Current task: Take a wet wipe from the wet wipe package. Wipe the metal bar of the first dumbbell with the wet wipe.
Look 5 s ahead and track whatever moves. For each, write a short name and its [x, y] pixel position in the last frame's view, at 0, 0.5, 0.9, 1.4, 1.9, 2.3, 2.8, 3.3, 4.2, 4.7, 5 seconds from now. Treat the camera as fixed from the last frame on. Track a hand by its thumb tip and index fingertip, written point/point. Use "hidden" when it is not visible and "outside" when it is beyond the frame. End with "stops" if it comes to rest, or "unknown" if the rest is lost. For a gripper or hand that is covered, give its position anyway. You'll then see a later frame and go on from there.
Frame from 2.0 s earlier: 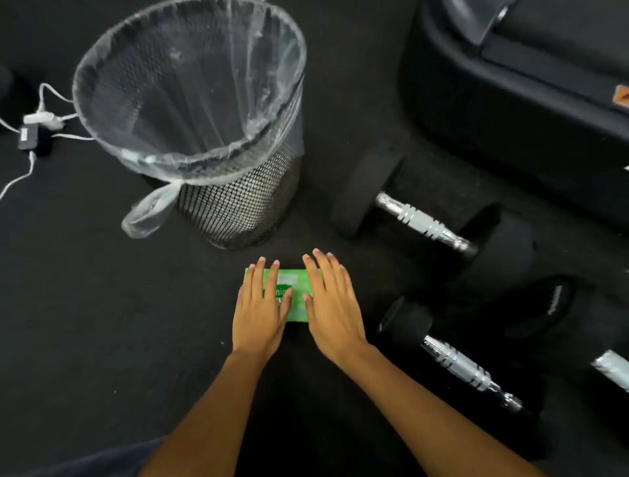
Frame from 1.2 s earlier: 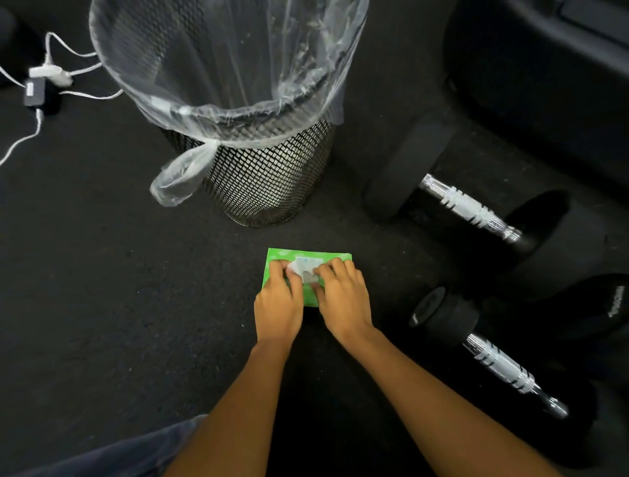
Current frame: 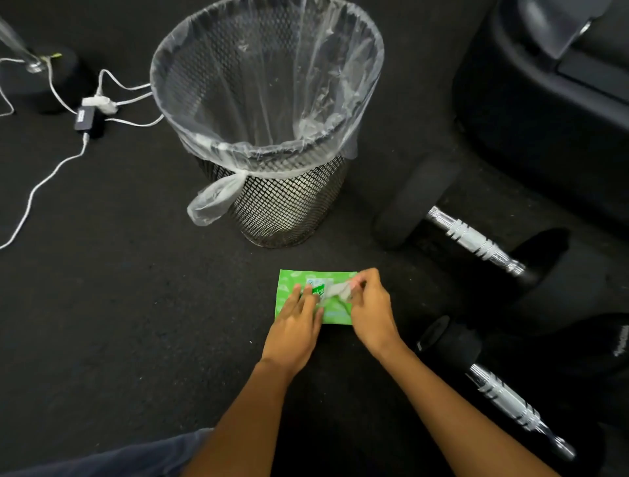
white wet wipe: [339, 290] [405, 250] [490, 208] [478, 203] [446, 222] [432, 221] [433, 218] [439, 220] [451, 231] [451, 228] [439, 219]
left hand: [320, 303]/[314, 283] [389, 212]/[394, 211] [484, 210]/[482, 203] [470, 184]/[471, 185] [452, 173]/[456, 153] [452, 174]/[450, 161] stops
right hand: [355, 281]/[353, 283] [426, 234]/[426, 235] [512, 188]/[513, 187] [494, 193]/[517, 181] [460, 206]/[459, 203] [436, 229]/[443, 208] [438, 228]/[443, 204] [447, 219]/[447, 208] [460, 237]/[464, 210] [464, 227]/[462, 213] [449, 224]/[448, 208]

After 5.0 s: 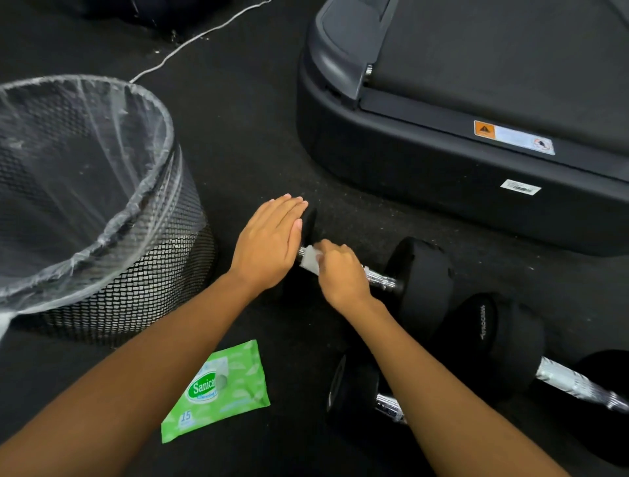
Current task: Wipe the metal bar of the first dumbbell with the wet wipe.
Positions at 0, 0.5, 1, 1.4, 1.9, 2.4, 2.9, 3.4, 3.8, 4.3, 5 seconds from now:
white wet wipe: [312, 260] [314, 264] [311, 263] [314, 257] [326, 264] [328, 269] [316, 265] [311, 264] [312, 254] [307, 252] [305, 260]
right hand: [321, 262]/[317, 246] [322, 266]/[318, 243] [322, 285]/[317, 257] [326, 258]/[322, 252] [333, 259]/[329, 250] [335, 269]/[328, 253] [328, 284]/[320, 260] [318, 264]/[316, 244] [320, 249]/[320, 251] [312, 248]/[311, 248] [310, 268]/[309, 243]

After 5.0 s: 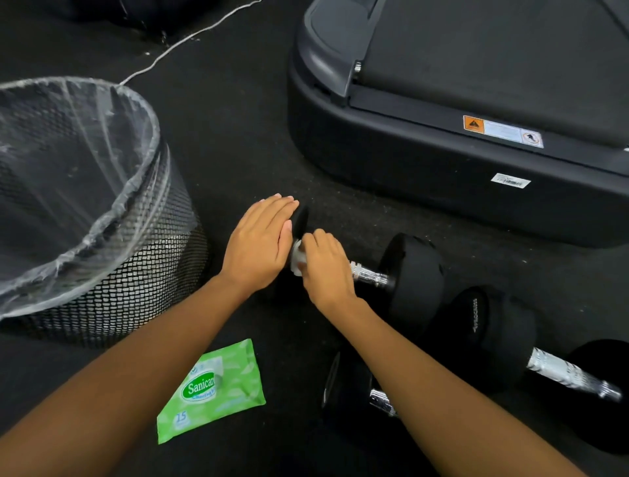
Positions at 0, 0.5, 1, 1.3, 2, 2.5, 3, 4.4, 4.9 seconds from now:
white wet wipe: [298, 258] [301, 252] [307, 254] [320, 258] [298, 258] [300, 258] [317, 257] stops
right hand: [303, 266]/[301, 241] [304, 245]/[306, 247] [315, 252]/[312, 245] [328, 251]/[327, 247] [307, 269]/[302, 245] [310, 276]/[306, 253] [325, 252]/[324, 252] [319, 257]/[316, 243] [322, 253]/[319, 245]

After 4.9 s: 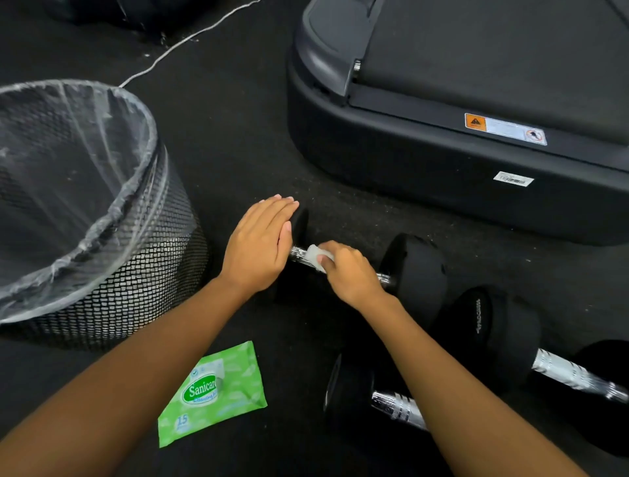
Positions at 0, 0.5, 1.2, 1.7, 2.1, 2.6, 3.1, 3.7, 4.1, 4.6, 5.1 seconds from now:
white wet wipe: [316, 258] [309, 262] [297, 257] [309, 258] [302, 252] [304, 255] [297, 257] [310, 261] [303, 257] [300, 253] [299, 253]
right hand: [322, 254]/[319, 245] [311, 267]/[310, 243] [305, 270]/[300, 250] [313, 255]/[314, 245] [310, 252]/[313, 249] [304, 254]/[301, 242] [307, 277]/[304, 253] [319, 264]/[312, 241] [311, 252]/[311, 245] [305, 246]/[308, 250] [304, 251]/[305, 247]

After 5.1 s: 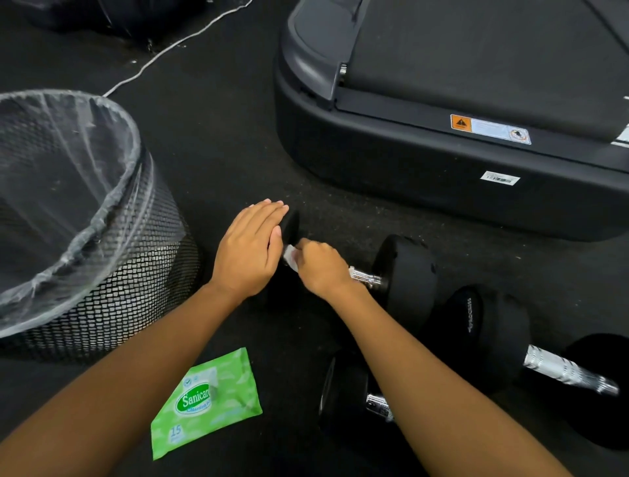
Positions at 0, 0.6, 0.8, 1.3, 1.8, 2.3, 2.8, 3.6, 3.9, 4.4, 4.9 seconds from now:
white wet wipe: [291, 258] [296, 266] [304, 268] [310, 262] [306, 259] [305, 260] [299, 267] [329, 277] [335, 273] [361, 280] [371, 280]
left hand: [275, 225]/[280, 206] [276, 226]/[280, 205] [276, 226]/[280, 206] [277, 226]/[281, 207] [277, 225]/[281, 206] [276, 226]/[281, 207] [277, 226]/[281, 206] [301, 301]/[318, 268] [320, 289]/[329, 263] [361, 278]/[360, 267] [372, 266]/[366, 268]
right hand: [296, 255]/[297, 251] [308, 280]/[301, 254] [311, 279]/[309, 255] [319, 254]/[319, 255] [317, 253]/[319, 256] [311, 251]/[312, 251] [299, 261]/[301, 243] [345, 271]/[335, 253] [398, 221]/[394, 208] [400, 238]/[398, 230] [400, 240]/[398, 230]

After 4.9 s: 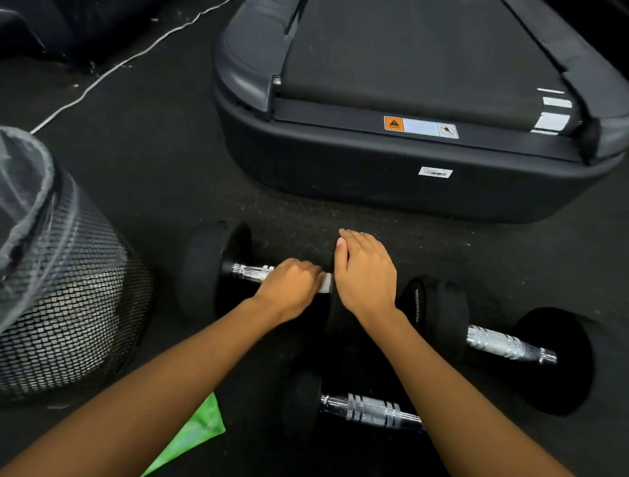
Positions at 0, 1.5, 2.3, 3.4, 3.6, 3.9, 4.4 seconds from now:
white wet wipe: [323, 282] [299, 284] hidden [320, 283] [306, 282] [322, 284] [324, 282]
left hand: [323, 269]/[319, 271] [292, 293]/[299, 278] [325, 266]/[318, 280] [316, 292]/[320, 272] [298, 293]/[303, 279] [315, 292]/[318, 279] [322, 276]/[320, 269]

